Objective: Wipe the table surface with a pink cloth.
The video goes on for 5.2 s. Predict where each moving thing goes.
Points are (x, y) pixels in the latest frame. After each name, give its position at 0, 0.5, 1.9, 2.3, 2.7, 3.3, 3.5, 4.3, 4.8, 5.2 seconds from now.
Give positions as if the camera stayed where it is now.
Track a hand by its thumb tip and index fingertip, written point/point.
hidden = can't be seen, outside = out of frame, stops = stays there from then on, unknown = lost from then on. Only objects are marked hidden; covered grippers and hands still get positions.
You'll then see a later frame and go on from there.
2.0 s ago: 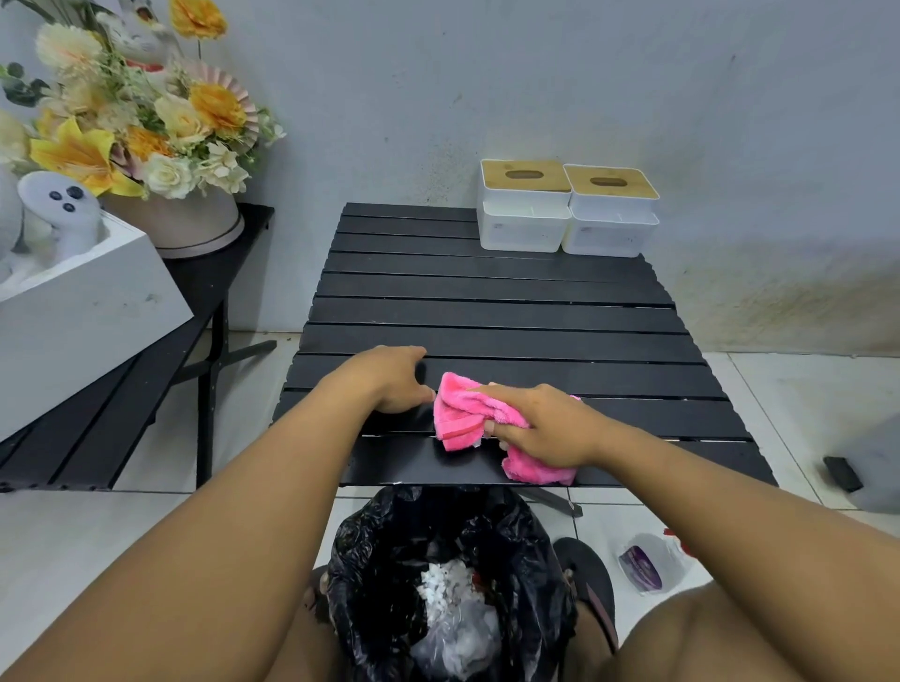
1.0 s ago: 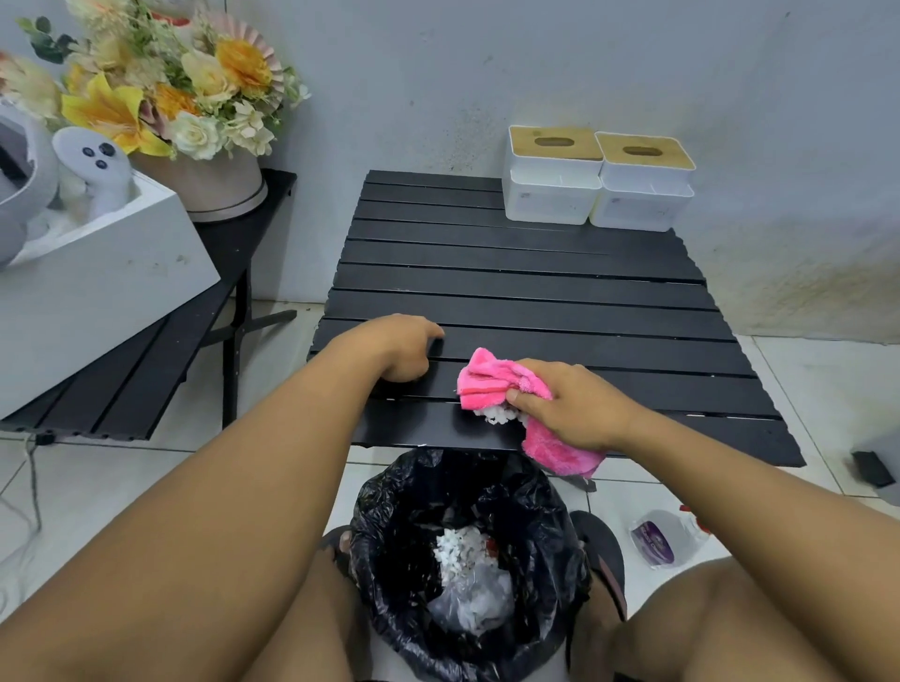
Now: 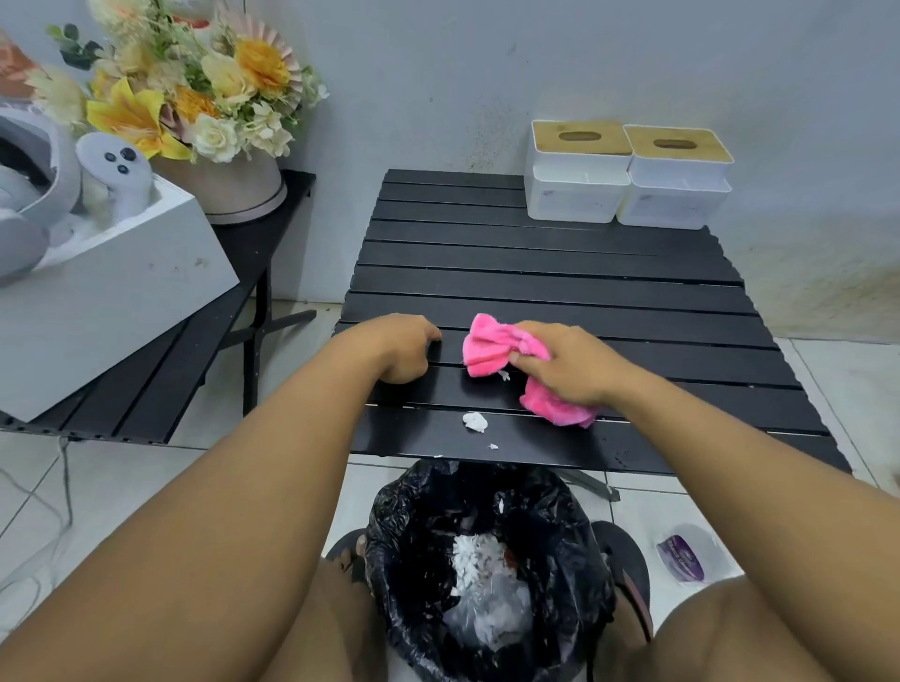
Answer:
pink cloth: (517, 359) (484, 453) (610, 312) (650, 259) (602, 247) (602, 243) (605, 238) (622, 303) (597, 423) (543, 520)
left hand: (409, 353)/(432, 342) (414, 355)/(439, 333) (503, 349)/(493, 319) (516, 313)/(500, 275) (500, 290)/(485, 262) (499, 290)/(484, 261) (498, 291)/(479, 260) (488, 328)/(483, 307) (483, 389)/(481, 360) (466, 391)/(473, 362)
right hand: (511, 355)/(505, 351) (479, 449)/(475, 449) (625, 328)/(611, 299) (623, 253)/(630, 243) (610, 252)/(593, 243) (612, 221)/(594, 217) (601, 229)/(588, 221) (632, 275)/(608, 274) (596, 407)/(590, 420) (540, 477)/(507, 476)

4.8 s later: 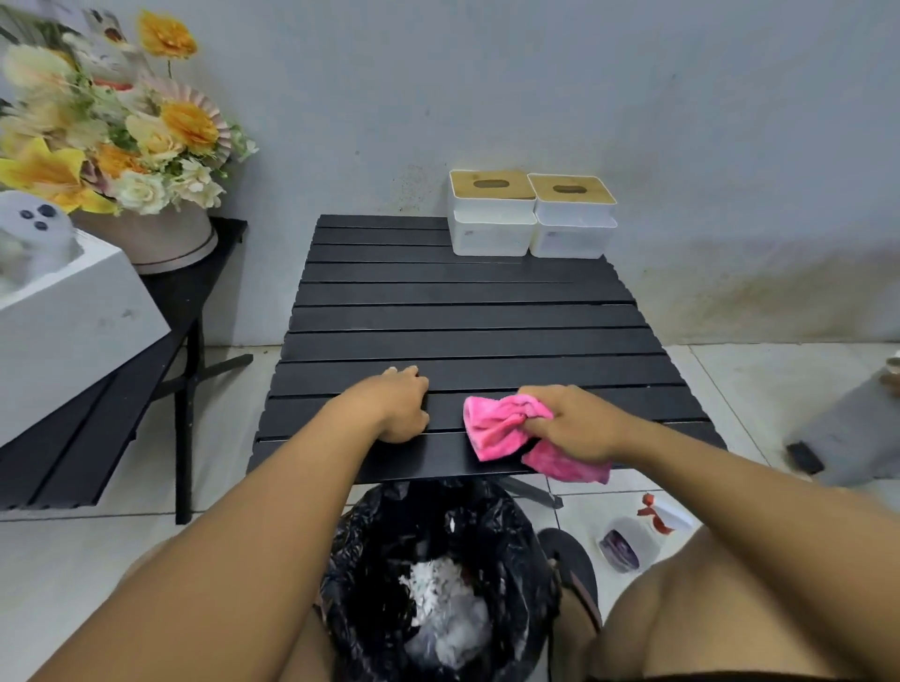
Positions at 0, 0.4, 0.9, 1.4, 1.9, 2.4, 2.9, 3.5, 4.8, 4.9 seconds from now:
pink cloth: (523, 430) (481, 520) (532, 397) (503, 395) (466, 406) (518, 307) (492, 288) (555, 279) (597, 297) (562, 301)
left hand: (423, 412)/(420, 386) (407, 416)/(412, 388) (418, 394)/(417, 384) (408, 387)/(407, 381) (406, 385)/(404, 381) (453, 327)/(445, 314) (452, 308)/(439, 284) stops
right hand: (522, 417)/(518, 428) (476, 482)/(447, 485) (539, 390)/(533, 393) (523, 318)/(512, 320) (446, 443)/(436, 388) (526, 304)/(497, 274) (482, 291)/(470, 273) (545, 284)/(536, 269) (587, 309)/(580, 288) (552, 316)/(542, 299)

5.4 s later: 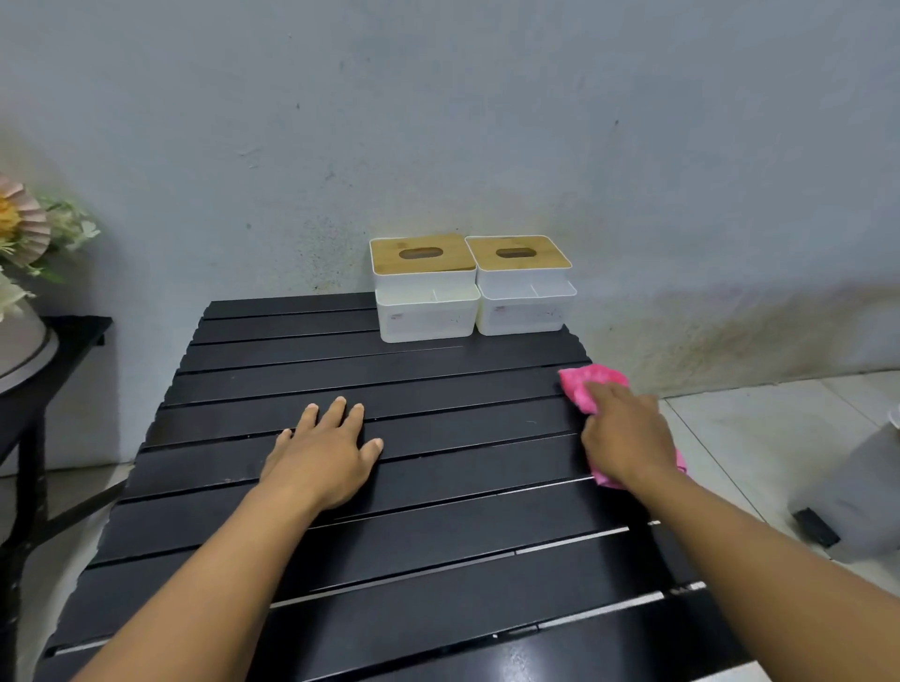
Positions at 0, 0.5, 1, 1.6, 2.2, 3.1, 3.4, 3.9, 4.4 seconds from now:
pink cloth: (605, 408) (491, 462) (544, 454) (641, 463) (675, 501) (684, 573) (674, 615) (714, 660) (588, 501)
left hand: (377, 435)/(358, 400) (413, 453)/(398, 416) (434, 477)/(427, 433) (465, 503)/(450, 452) (463, 506)/(451, 455) (555, 566)/(550, 503) stops
right hand: (602, 419)/(589, 382) (502, 485)/(469, 455) (545, 485)/(519, 449) (637, 480)/(615, 433) (683, 518)/(648, 466) (715, 614)/(666, 547) (682, 674)/(647, 584) outside/(701, 620) (585, 519)/(561, 476)

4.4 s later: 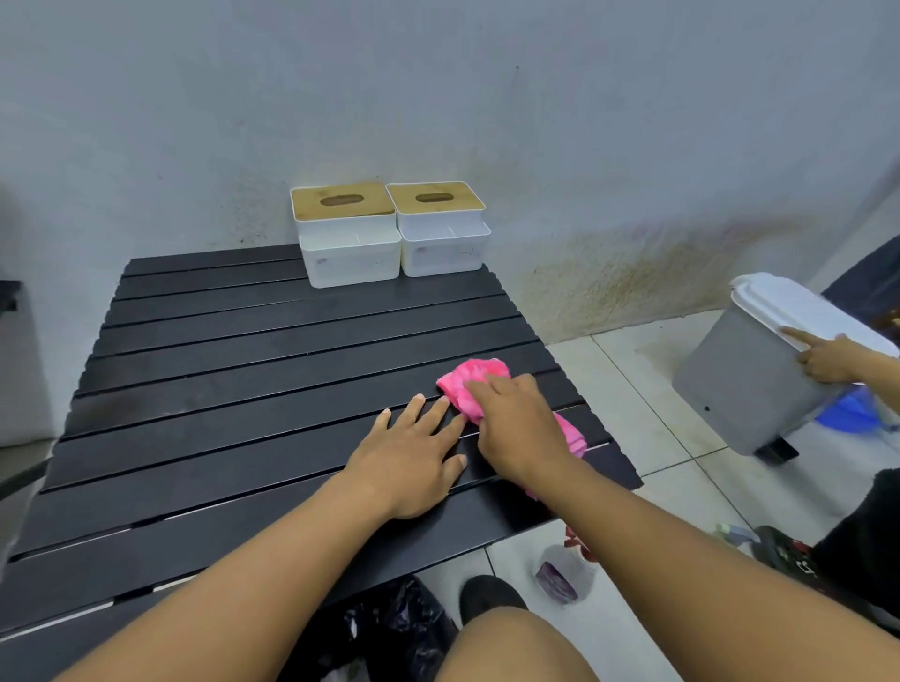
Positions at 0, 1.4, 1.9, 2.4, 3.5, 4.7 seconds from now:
pink cloth: (492, 401) (452, 425) (461, 425) (412, 424) (282, 352) (172, 367)
left hand: (464, 452)/(464, 406) (386, 446)/(367, 388) (346, 473)/(337, 415) (251, 536)/(252, 461) (86, 468)/(78, 429) (58, 478)/(69, 461)
right hand: (490, 415)/(471, 384) (467, 442)/(437, 430) (468, 429)/(440, 417) (420, 416)/(391, 412) (276, 348)/(258, 344) (178, 368)/(145, 382)

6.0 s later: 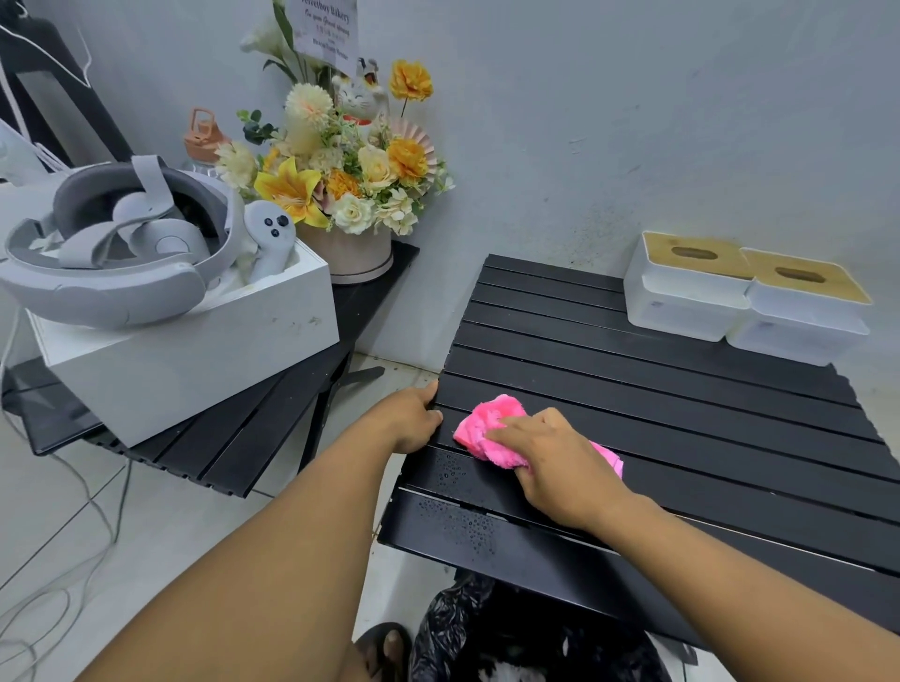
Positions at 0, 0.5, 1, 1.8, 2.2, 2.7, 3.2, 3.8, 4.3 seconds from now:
pink cloth: (512, 440) (529, 443) (481, 459) (486, 474) (505, 441) (520, 423) (497, 382) (467, 371) (484, 353)
left hand: (438, 413)/(440, 383) (438, 416)/(435, 384) (436, 418)/(433, 385) (436, 422)/(421, 433) (435, 425)/(419, 445) (435, 429)/(417, 446) (434, 421)/(442, 384) (441, 408)/(441, 378) (437, 406)/(437, 378)
right hand: (520, 461)/(482, 434) (535, 459)/(499, 432) (500, 474)/(469, 476) (505, 496)/(462, 489) (510, 447)/(478, 431) (531, 427)/(515, 430) (505, 388)/(480, 385) (475, 380)/(450, 380) (486, 362)/(459, 353)

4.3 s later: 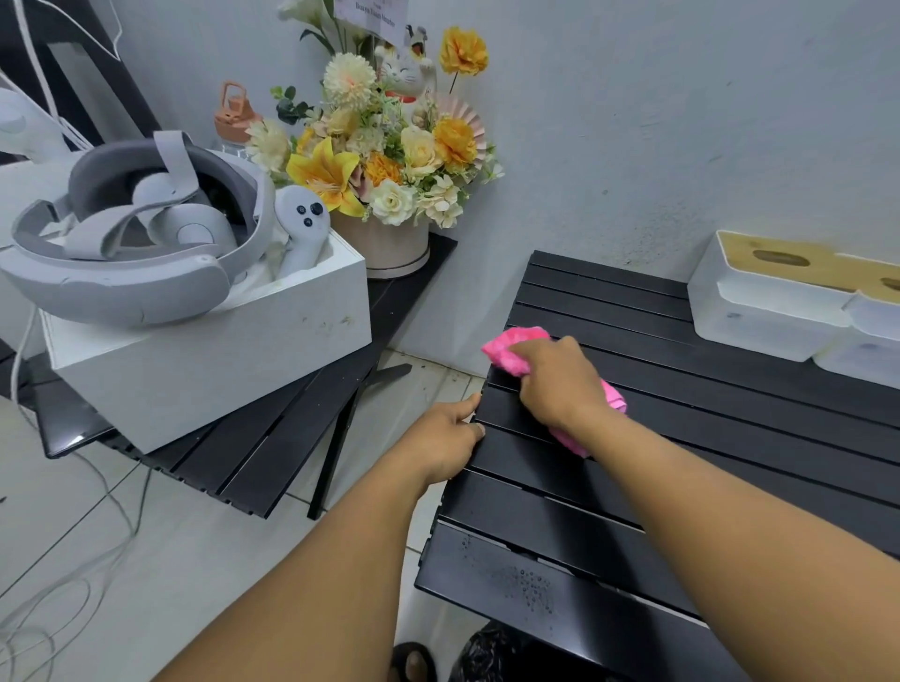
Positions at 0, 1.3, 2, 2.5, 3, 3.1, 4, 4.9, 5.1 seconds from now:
pink cloth: (534, 366) (512, 485) (493, 552) (462, 563) (466, 556) (465, 575) (534, 630) (500, 588) (448, 556)
left hand: (481, 424)/(480, 391) (457, 478)/(462, 475) (449, 485)/(455, 479) (449, 484)/(455, 480) (448, 485)/(454, 483) (448, 481)/(454, 482) (446, 481)/(452, 479) (444, 478)/(453, 483) (441, 477)/(449, 487)
right hand: (537, 375)/(505, 363) (530, 505)/(481, 483) (537, 583)/(472, 560) (499, 597)/(438, 579) (502, 589)/(443, 571) (502, 613)/(440, 594) (583, 674)/(512, 649) (535, 630)/(475, 604) (466, 598)/(416, 572)

